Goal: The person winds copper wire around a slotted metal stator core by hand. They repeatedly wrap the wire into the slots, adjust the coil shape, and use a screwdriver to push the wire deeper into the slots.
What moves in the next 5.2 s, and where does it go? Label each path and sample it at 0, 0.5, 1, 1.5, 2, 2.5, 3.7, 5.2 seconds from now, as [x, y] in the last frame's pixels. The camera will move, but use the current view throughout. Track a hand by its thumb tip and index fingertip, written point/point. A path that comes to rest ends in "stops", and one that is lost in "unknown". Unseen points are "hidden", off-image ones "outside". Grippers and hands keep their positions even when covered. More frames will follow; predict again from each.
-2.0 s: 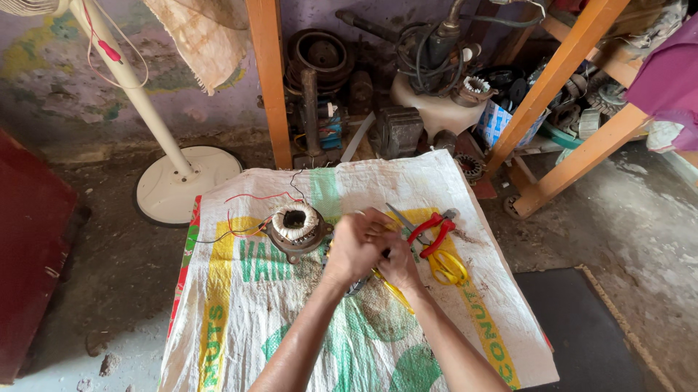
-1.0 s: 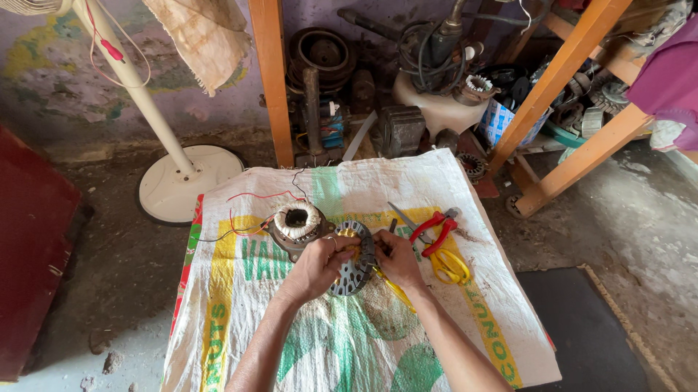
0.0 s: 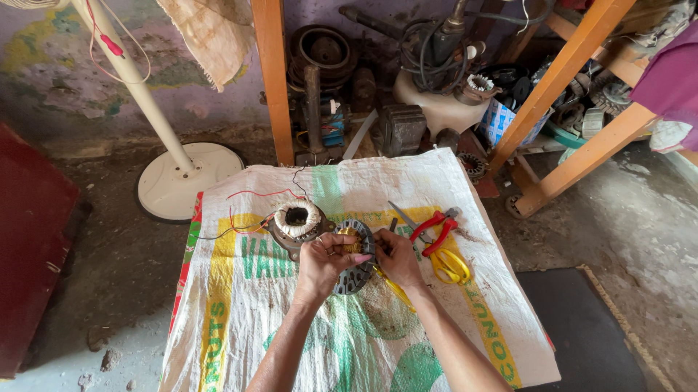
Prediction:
small bundle of copper wire: [349, 248] [344, 247] [346, 240] [349, 245] [348, 242] [348, 225] [386, 222] [395, 233]
left hand: [360, 255]/[356, 242] [355, 248]/[352, 246] [349, 243]/[340, 232] [347, 241]/[349, 239] [350, 245]/[348, 238] [343, 222]/[345, 214] [389, 229]/[384, 226] [390, 239]/[395, 235]

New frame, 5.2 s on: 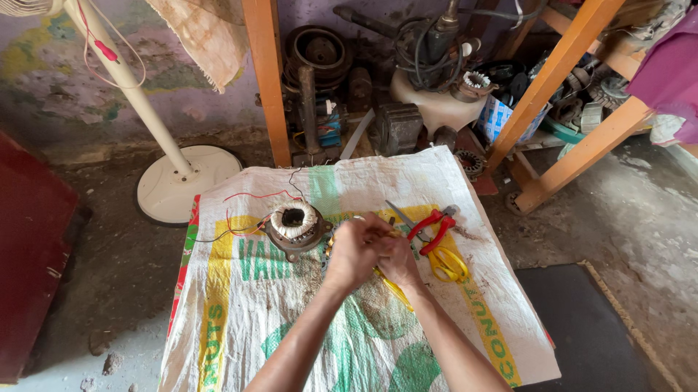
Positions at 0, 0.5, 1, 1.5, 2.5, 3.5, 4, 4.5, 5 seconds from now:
small bundle of copper wire: [390, 233] [336, 233] [344, 265] [345, 237] [377, 227] [368, 225] [387, 243] [327, 229] [348, 270]
left hand: [385, 239]/[390, 235] [331, 235]/[335, 229] [341, 263]/[348, 262] [349, 241]/[348, 232] [382, 236]/[379, 226] [372, 230]/[372, 225] [388, 250]/[391, 242] [329, 231]/[327, 227] [342, 270]/[347, 271]

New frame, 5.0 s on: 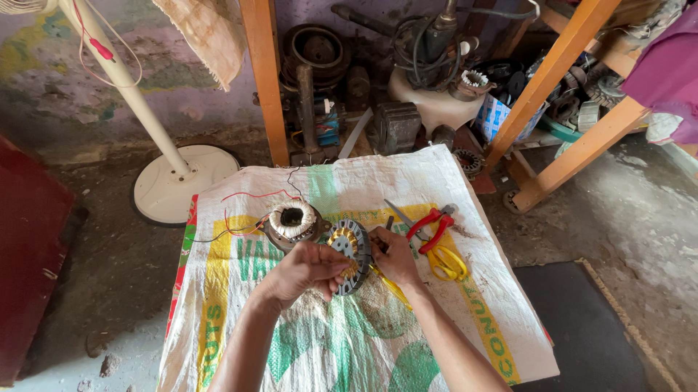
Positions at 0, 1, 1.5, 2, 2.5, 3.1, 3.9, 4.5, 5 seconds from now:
small bundle of copper wire: [348, 269] [348, 216] [367, 224] [362, 223] [371, 224] [359, 225] [388, 254] [369, 253] [365, 242]
left hand: [342, 268]/[347, 270] [346, 219]/[342, 202] [356, 228]/[362, 219] [355, 230]/[366, 219] [363, 258]/[333, 211] [373, 276]/[335, 235] stops
right hand: [374, 247]/[367, 246] [374, 248]/[367, 243] [381, 224]/[371, 226] [368, 230]/[362, 216] [368, 229]/[368, 221] [362, 223]/[361, 222] [387, 258]/[383, 253] [372, 260]/[362, 249] [362, 250]/[359, 245]

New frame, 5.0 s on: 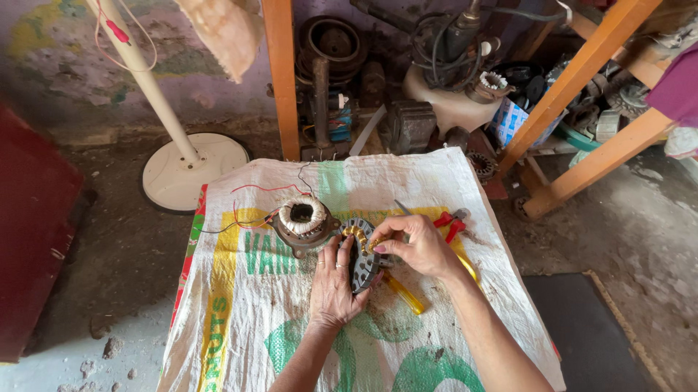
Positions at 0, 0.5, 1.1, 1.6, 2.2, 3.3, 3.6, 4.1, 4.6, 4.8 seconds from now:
small bundle of copper wire: [376, 244] [371, 213] [409, 255] [381, 249] [374, 212] [370, 245] [373, 224] [395, 220] [392, 263] [389, 255]
right hand: [373, 252]/[370, 247] [374, 214]/[375, 212] [403, 270]/[399, 264] [380, 260]/[370, 245] [370, 224]/[364, 217] [373, 246]/[368, 242] [374, 226]/[370, 221] [390, 227]/[384, 222] [392, 270]/[389, 260] [384, 263]/[371, 247]

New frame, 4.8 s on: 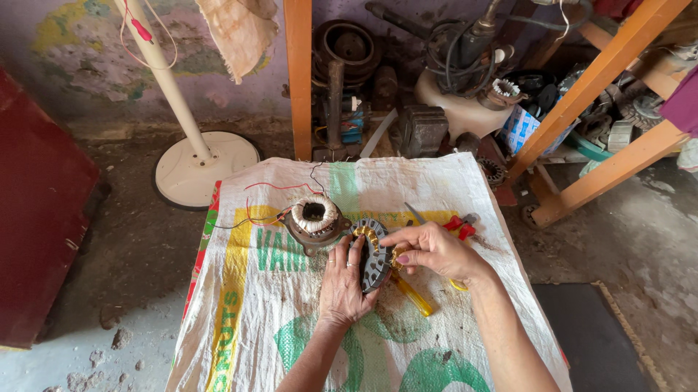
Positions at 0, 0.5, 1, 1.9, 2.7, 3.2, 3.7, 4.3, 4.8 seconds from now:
small bundle of copper wire: [400, 255] [399, 245] [393, 215] [406, 259] [391, 253] [381, 228] [407, 209] [410, 246] [397, 261]
right hand: [395, 263]/[383, 246] [391, 257]/[388, 255] [389, 221]/[382, 215] [400, 256]/[395, 254] [391, 263]/[383, 253] [377, 238]/[373, 232] [404, 217]/[400, 210] [415, 251]/[404, 248] [400, 269]/[383, 256]

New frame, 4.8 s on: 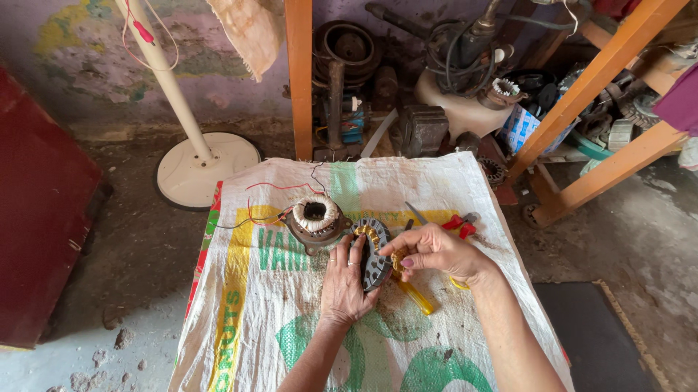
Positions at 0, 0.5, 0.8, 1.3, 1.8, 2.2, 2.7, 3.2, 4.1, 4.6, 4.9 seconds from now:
small bundle of copper wire: [398, 259] [389, 240] [387, 212] [402, 236] [399, 250] [386, 245] [398, 209] [400, 211] [396, 245] [394, 206] [405, 224]
right hand: [401, 267]/[384, 255] [387, 249]/[381, 241] [387, 220]/[382, 216] [402, 240]/[395, 230] [401, 255]/[386, 241] [387, 255]/[383, 247] [394, 216]/[390, 211] [394, 218]/[388, 211] [398, 251]/[392, 241] [391, 214]/[386, 208] [401, 234]/[398, 232]

